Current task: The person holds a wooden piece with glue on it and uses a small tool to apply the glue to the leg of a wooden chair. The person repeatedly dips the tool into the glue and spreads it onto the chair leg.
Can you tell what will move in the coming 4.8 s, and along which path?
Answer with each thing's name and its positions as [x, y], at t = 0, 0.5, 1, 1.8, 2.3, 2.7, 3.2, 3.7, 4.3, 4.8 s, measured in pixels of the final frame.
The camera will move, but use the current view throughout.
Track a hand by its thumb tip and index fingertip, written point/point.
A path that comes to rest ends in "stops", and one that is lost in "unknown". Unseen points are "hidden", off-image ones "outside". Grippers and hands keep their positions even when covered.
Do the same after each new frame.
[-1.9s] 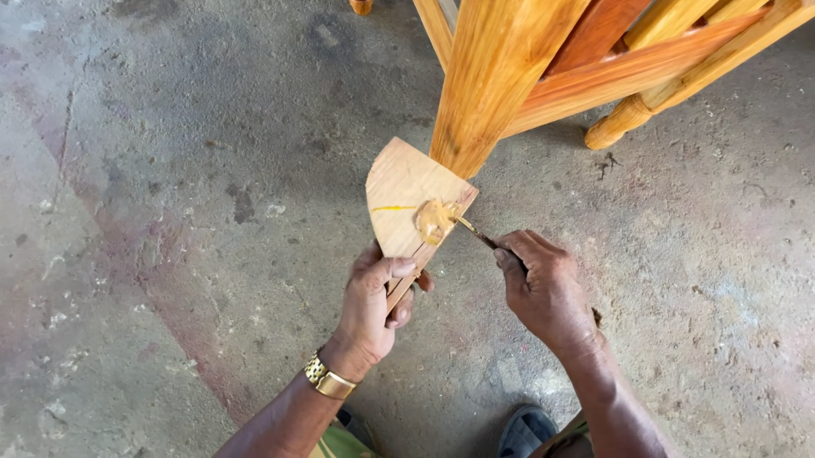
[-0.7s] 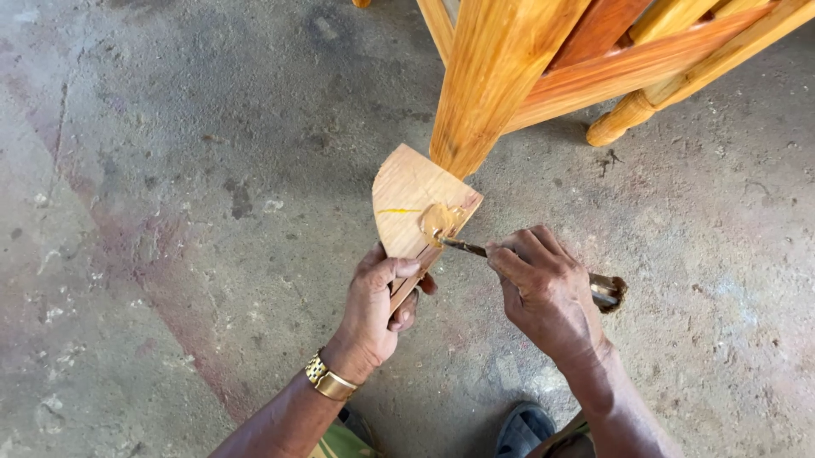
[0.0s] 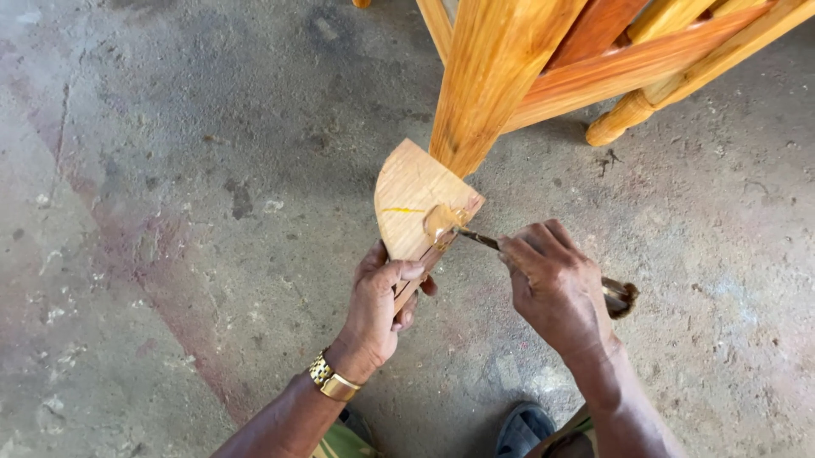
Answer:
wedge-shaped wooden piece with glue: [423, 212] [422, 211] [425, 210] [434, 222] [430, 209] [435, 226] [420, 221] [430, 224] [399, 195] [406, 194]
small chisel with dark handle: [537, 265] [530, 275] [539, 261] [525, 265] [530, 270] [515, 268] [519, 268] [519, 255] [518, 264] [516, 264]
left hand: [415, 264]/[419, 245] [415, 265]/[417, 242] [414, 266]/[419, 244] [417, 265]/[425, 258] [420, 264]/[423, 243] [415, 265]/[429, 266] [405, 258]/[418, 264] [405, 259]/[425, 269] [403, 252]/[403, 234] [412, 255]/[408, 232]
right hand: [511, 260]/[503, 251] [503, 266]/[501, 257] [518, 254]/[513, 249] [502, 261]/[494, 250] [511, 261]/[499, 260] [491, 260]/[488, 247] [495, 269]/[495, 258] [491, 248]/[494, 242] [495, 255]/[487, 241] [493, 255]/[482, 238]

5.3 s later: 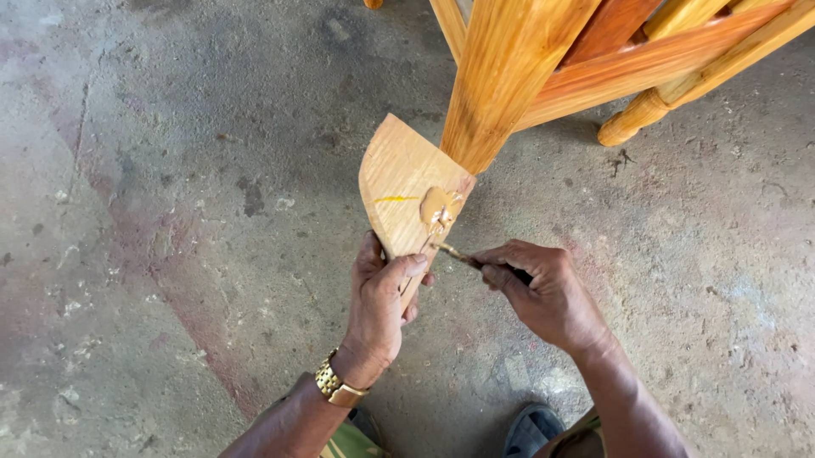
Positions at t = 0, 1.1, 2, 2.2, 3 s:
wedge-shaped wooden piece with glue: [410, 197] [201, 301] [258, 325] stops
small chisel with dark handle: [512, 274] [505, 234] [490, 218] stops
left hand: [416, 255]/[411, 234] [209, 365]/[239, 345] [243, 401]/[266, 359] [253, 403]/[276, 368] [250, 400]/[272, 369]
right hand: [486, 270]/[476, 257] [514, 219]/[518, 216] [497, 213]/[505, 207] [497, 211]/[505, 203] [498, 207]/[503, 200]

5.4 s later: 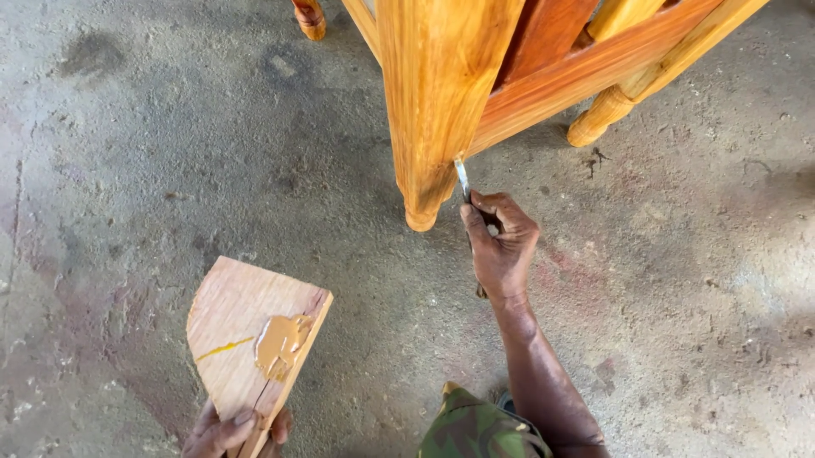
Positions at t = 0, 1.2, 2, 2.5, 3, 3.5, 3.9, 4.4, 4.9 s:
wedge-shaped wooden piece with glue: hidden [335, 245] [321, 273] [323, 273] [326, 274] [323, 276] [330, 269] [346, 259] [345, 253]
small chisel with dark handle: [472, 221] [465, 272] [498, 196] [501, 198] [503, 201] [503, 198] [493, 231] [463, 282] [470, 280]
right hand: [467, 209]/[469, 204] [443, 276]/[438, 269] [494, 181]/[494, 178] [497, 181]/[498, 179] [499, 184]/[499, 183] [497, 180]/[497, 179] [485, 217]/[485, 213] [441, 287]/[433, 275] [448, 277]/[435, 261]

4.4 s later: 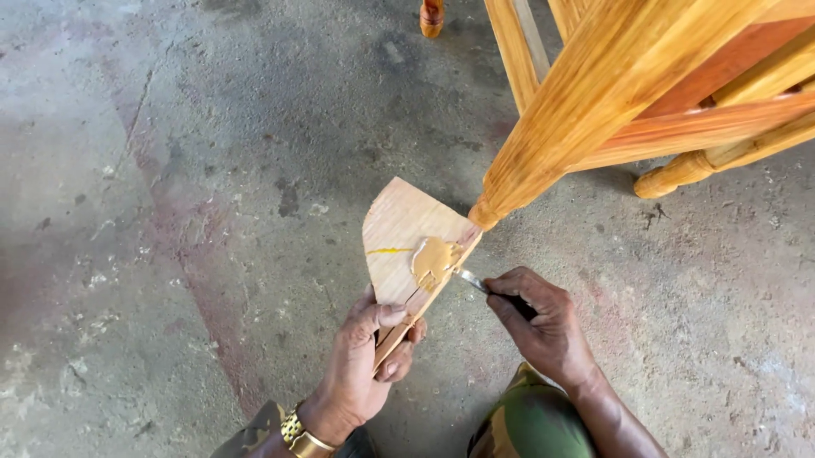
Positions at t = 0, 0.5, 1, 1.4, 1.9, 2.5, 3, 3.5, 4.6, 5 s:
wedge-shaped wooden piece with glue: [414, 252] [415, 246] [416, 244] [420, 245] [321, 281] [281, 305] [282, 308] [282, 307] [287, 302] [291, 303]
small chisel with dark handle: [512, 303] [523, 302] [521, 308] [516, 313] [526, 289] [507, 259] [508, 255] [508, 251] [520, 259] [518, 258]
left hand: [395, 308]/[406, 292] [403, 309]/[407, 284] [408, 307]/[408, 280] [409, 306]/[407, 284] [304, 339]/[321, 309] [266, 368]/[287, 341] [270, 371]/[287, 349] [268, 371]/[287, 346] [272, 368]/[295, 345] [272, 369]/[296, 351]
right hand: [490, 302]/[486, 289] [502, 294]/[494, 276] [499, 302]/[488, 286] [496, 309]/[484, 293] [526, 276]/[521, 273] [516, 251]/[516, 245] stops

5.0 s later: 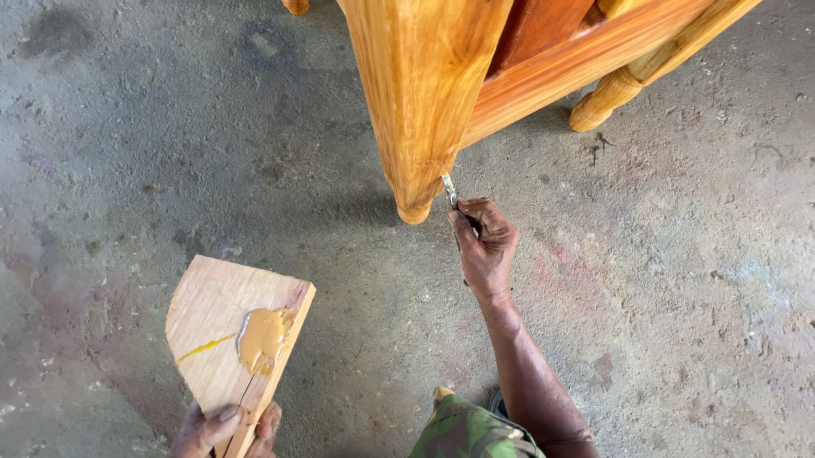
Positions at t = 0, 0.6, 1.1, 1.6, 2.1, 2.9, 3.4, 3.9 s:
wedge-shaped wooden piece with glue: [237, 336] [297, 294] [319, 276] [319, 275] [314, 273] [267, 324] stops
small chisel with dark handle: [460, 221] [459, 276] [434, 298] [437, 292] [435, 308] [464, 225] stops
left hand: [230, 413]/[262, 381] [286, 358]/[301, 341] [309, 343]/[325, 323] [308, 344]/[326, 327] [305, 347]/[323, 324] [249, 391]/[288, 413] stops
right hand: [453, 214]/[453, 208] [444, 266]/[444, 260] [413, 303]/[410, 296] [418, 297]/[411, 289] [419, 293]/[413, 302] [459, 212]/[460, 210] stops

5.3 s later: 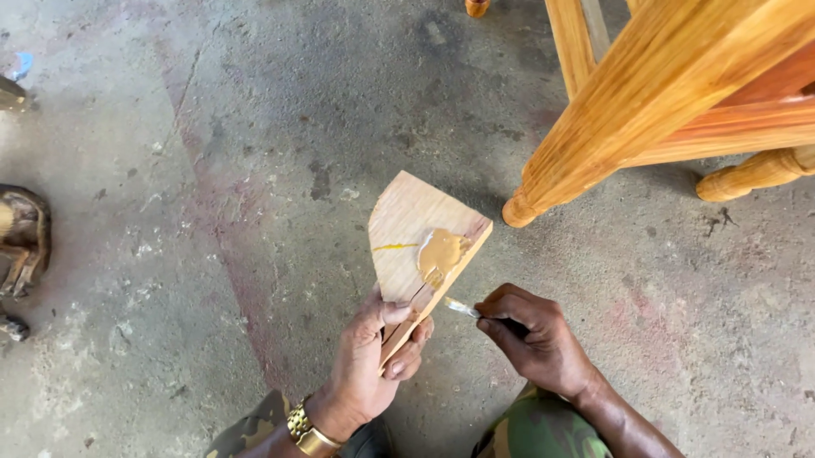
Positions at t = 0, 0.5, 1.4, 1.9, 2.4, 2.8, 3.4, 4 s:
wedge-shaped wooden piece with glue: [422, 247] [426, 244] [368, 267] [372, 266] [376, 266] stops
small chisel with dark handle: [503, 324] [497, 325] [563, 248] stops
left hand: [400, 305]/[412, 293] [404, 307]/[418, 293] [339, 316]/[369, 329] [345, 314]/[372, 333] [350, 314]/[384, 297] [351, 314]/[385, 294] [349, 317]/[381, 310] [348, 316]/[377, 310]
right hand: [479, 326]/[479, 319] [478, 328]/[473, 322] [560, 244]/[559, 245] [568, 229]/[567, 230] stops

